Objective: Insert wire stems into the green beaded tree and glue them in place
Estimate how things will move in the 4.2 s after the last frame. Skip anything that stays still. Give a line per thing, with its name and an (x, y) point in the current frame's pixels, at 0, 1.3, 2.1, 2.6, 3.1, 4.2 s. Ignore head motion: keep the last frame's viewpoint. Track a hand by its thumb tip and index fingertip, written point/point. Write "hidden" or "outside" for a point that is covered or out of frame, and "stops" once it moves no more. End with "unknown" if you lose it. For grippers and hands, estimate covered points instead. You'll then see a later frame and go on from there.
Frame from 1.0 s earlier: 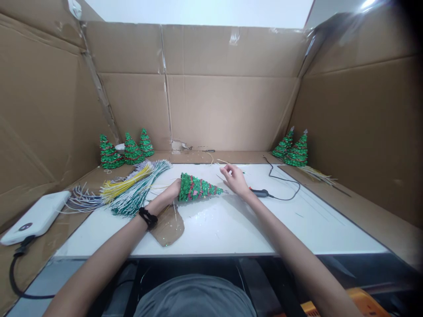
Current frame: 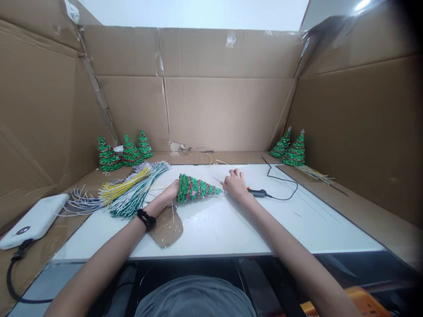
wooden-handled awl: (223, 184) (227, 176) (229, 179) (228, 182) (227, 184) (222, 188)
right hand: (224, 181)/(226, 184) (218, 167)/(216, 177) (214, 172)/(221, 188) (212, 174)/(217, 191) (211, 176)/(214, 193) (208, 180)/(211, 194)

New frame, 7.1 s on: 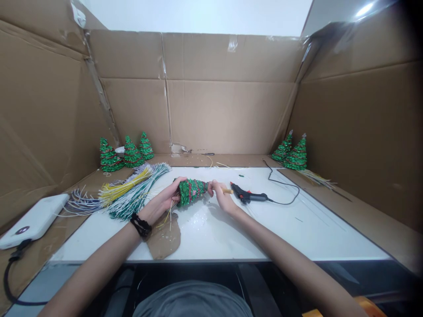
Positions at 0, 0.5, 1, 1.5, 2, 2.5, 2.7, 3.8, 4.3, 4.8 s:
wooden-handled awl: (226, 191) (226, 191) (226, 191) (226, 192) (225, 193) (225, 187) (232, 184) (235, 198) stops
thin pale wire stems: hidden hidden hidden hidden hidden hidden hidden hidden (227, 178) (203, 174)
right hand: (213, 179)/(214, 195) (213, 179)/(213, 195) (213, 180)/(212, 196) (213, 181)/(212, 196) (213, 181)/(210, 196) (211, 179)/(208, 193) (221, 173)/(215, 188) (232, 169)/(229, 167) (234, 175)/(233, 176) (207, 176)/(211, 179)

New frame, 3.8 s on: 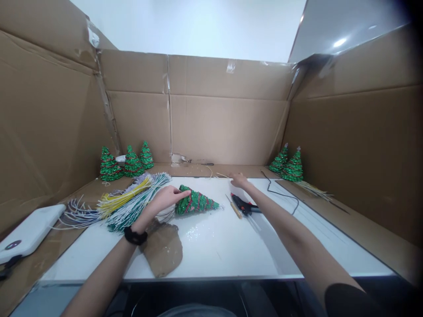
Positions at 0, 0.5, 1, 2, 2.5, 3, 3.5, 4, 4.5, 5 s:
thin pale wire stems: hidden (228, 189) (207, 185) (192, 252) (187, 250) (181, 238) (181, 239) (179, 243) (178, 244) (184, 241)
left hand: (192, 192)/(176, 201) (185, 184)/(185, 191) (195, 191)/(200, 188) (213, 209)/(203, 223) (212, 210)/(204, 225) (210, 203)/(210, 216) (207, 201)/(207, 213) (205, 205)/(202, 215) (204, 205)/(203, 216) (209, 201)/(209, 208)
right hand: (233, 180)/(230, 178) (234, 187)/(233, 187) (211, 187)/(215, 191) (207, 202)/(207, 203) (211, 202)/(211, 207) (212, 192)/(207, 200) (208, 199)/(210, 210) (207, 203)/(207, 211) (206, 202)/(207, 208) (206, 200)/(206, 200)

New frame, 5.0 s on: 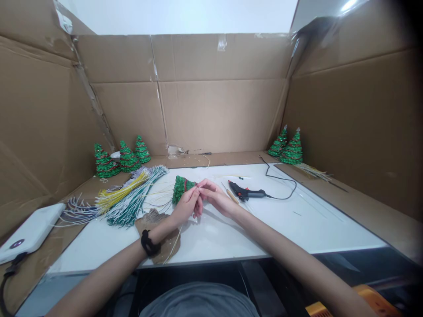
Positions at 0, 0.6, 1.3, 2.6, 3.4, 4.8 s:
thin pale wire stems: (180, 229) (215, 191) (212, 194) (221, 190) (231, 193) hidden
left hand: (202, 189)/(204, 197) (213, 203)/(213, 210) (211, 205)/(213, 211) (213, 209)/(208, 212) (208, 215)/(204, 222) unknown
right hand: (199, 189)/(200, 189) (232, 164)/(234, 162) (224, 167)/(223, 163) (235, 162)/(235, 158) (205, 199)/(200, 203) unknown

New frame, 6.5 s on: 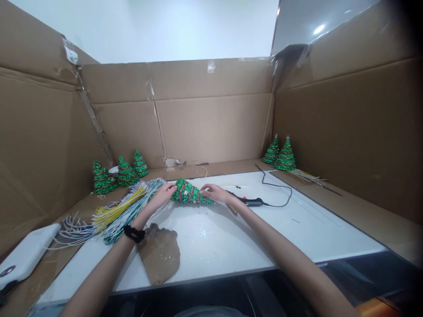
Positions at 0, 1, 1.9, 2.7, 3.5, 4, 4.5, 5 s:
thin pale wire stems: hidden (225, 198) (229, 202) (231, 206) (229, 204) (228, 201) (228, 203) (232, 208)
left hand: (177, 186)/(177, 191) (186, 189)/(183, 202) (190, 194)/(187, 204) (191, 194)/(188, 204) (190, 193)/(189, 203) (189, 194)/(190, 202) (190, 205)/(187, 209) (190, 199)/(191, 201)
right hand: (201, 193)/(201, 192) (196, 193)/(196, 196) (197, 198)/(196, 200) (196, 198)/(196, 200) (196, 198)/(194, 199) (196, 197)/(195, 197) (201, 203)/(192, 198) (202, 198)/(190, 191)

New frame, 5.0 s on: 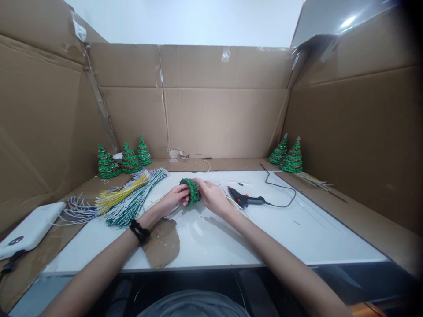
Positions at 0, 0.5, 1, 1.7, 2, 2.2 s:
thin pale wire stems: (233, 203) (198, 187) (197, 185) (224, 190) hidden hidden
right hand: (204, 191)/(192, 183) (200, 187)/(201, 189) (200, 185)/(198, 186) stops

